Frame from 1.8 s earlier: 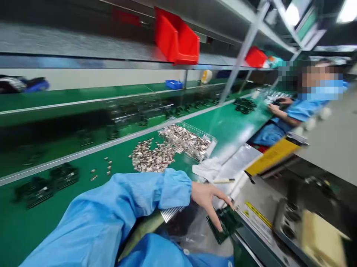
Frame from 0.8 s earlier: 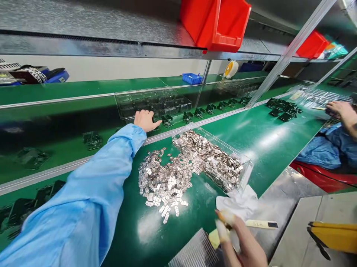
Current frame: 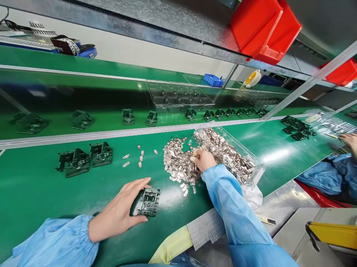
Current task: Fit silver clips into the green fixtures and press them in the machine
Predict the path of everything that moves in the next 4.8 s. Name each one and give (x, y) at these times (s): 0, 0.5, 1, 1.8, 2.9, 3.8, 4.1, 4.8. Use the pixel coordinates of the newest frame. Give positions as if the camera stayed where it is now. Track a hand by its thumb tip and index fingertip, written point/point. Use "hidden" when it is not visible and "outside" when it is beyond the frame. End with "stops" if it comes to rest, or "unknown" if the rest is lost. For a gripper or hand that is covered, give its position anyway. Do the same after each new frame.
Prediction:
green plastic fixture: (149, 202) (162, 186) (194, 204) (194, 215) (214, 255) (221, 215) (220, 218) (226, 232)
small silver clip: hidden (199, 167) (205, 210) hidden hidden hidden hidden hidden
left hand: (144, 217)/(150, 179) (167, 201)/(161, 180) (198, 218)/(194, 192) (191, 214)/(195, 202) (210, 251)/(214, 233) (223, 218)/(218, 203) (223, 222)/(216, 204) (222, 233)/(223, 219)
right hand: (196, 159)/(194, 158) (202, 171)/(196, 167) (211, 218)/(206, 214) (200, 221)/(208, 214) (224, 262)/(229, 254) (207, 247)/(203, 252) (221, 262)/(222, 264) (227, 237)/(225, 234)

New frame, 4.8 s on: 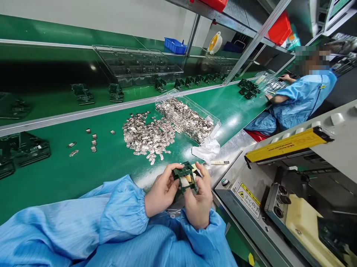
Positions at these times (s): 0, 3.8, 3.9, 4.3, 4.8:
green plastic fixture: (116, 93) (132, 117) (125, 147) (107, 166) (137, 157)
left hand: (182, 180)/(184, 169) (139, 121)/(135, 108) (133, 149)/(130, 136) (110, 185)/(94, 147) (142, 168)/(135, 148)
right hand: (187, 181)/(185, 180) (169, 124)/(168, 124) (167, 124)/(168, 123) (169, 127)/(168, 125) (166, 159)/(164, 159)

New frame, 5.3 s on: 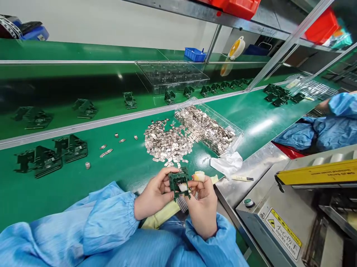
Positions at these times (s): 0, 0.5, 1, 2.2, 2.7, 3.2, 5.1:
green plastic fixture: hidden hidden hidden hidden outside outside (261, 240)
green plastic fixture: (180, 183) (181, 186) (179, 189) (204, 185) (201, 185) (202, 192) outside
left hand: (184, 195)/(179, 173) (177, 188)/(180, 176) (178, 189)/(179, 178) (205, 189)/(201, 176) (203, 189)/(198, 175) (200, 193)/(200, 181) (261, 261)/(266, 230)
right hand: (184, 189)/(192, 181) (183, 188)/(192, 183) (181, 192)/(191, 185) (194, 204)/(193, 211) (205, 214)/(207, 222) (209, 202)/(207, 197) unknown

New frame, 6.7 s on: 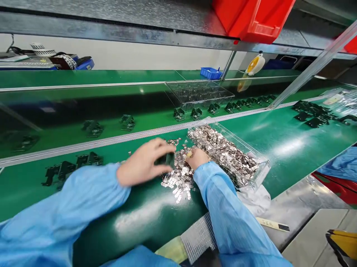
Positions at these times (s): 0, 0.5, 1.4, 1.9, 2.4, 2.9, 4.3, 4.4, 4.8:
green plastic fixture: (166, 159) (115, 226) (163, 204) (179, 232) (182, 238) (187, 252) (210, 219) (210, 225) (212, 227)
left hand: (173, 165)/(176, 147) (139, 233)/(120, 193) (176, 222)/(167, 189) (185, 254)/(183, 215) (178, 237)/(184, 221) (187, 261)/(191, 239) (220, 235)/(212, 213) (218, 237)/(211, 215) (215, 241)/(212, 219)

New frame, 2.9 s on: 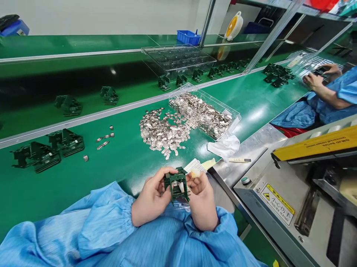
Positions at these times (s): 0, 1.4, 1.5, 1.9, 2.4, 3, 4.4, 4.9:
green plastic fixture: (177, 185) (191, 164) (192, 168) (196, 171) (200, 175) (212, 190) outside hidden
left hand: (177, 188)/(179, 175) (201, 167)/(194, 157) (199, 169)/(194, 159) (197, 171)/(194, 160) (195, 176)/(197, 164) (226, 200)/(229, 186) unknown
right hand: (180, 186)/(188, 178) (200, 195)/(198, 200) (206, 197)/(203, 198) (208, 183)/(203, 179) (201, 176)/(200, 176) (227, 221)/(251, 184) unknown

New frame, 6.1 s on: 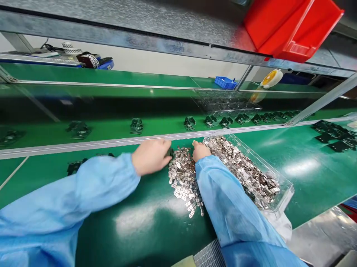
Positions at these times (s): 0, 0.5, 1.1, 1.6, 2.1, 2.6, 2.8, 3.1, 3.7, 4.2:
green plastic fixture: (169, 153) (144, 206) (187, 235) (207, 257) (205, 260) (204, 266) outside outside (225, 258) (236, 251)
small silver clip: hidden (196, 214) (206, 259) hidden hidden hidden hidden hidden hidden hidden
left hand: (170, 155)/(168, 149) (135, 231)/(146, 180) (192, 259)/(188, 220) outside/(207, 243) (201, 263)/(204, 239) outside/(205, 248) outside/(205, 250) outside/(206, 258) outside/(222, 241) (238, 263)/(232, 233)
right hand: (192, 151)/(193, 145) (202, 218)/(193, 210) (210, 266)/(208, 256) outside/(207, 261) outside/(213, 257) outside/(214, 256) outside/(214, 258) outside outside outside

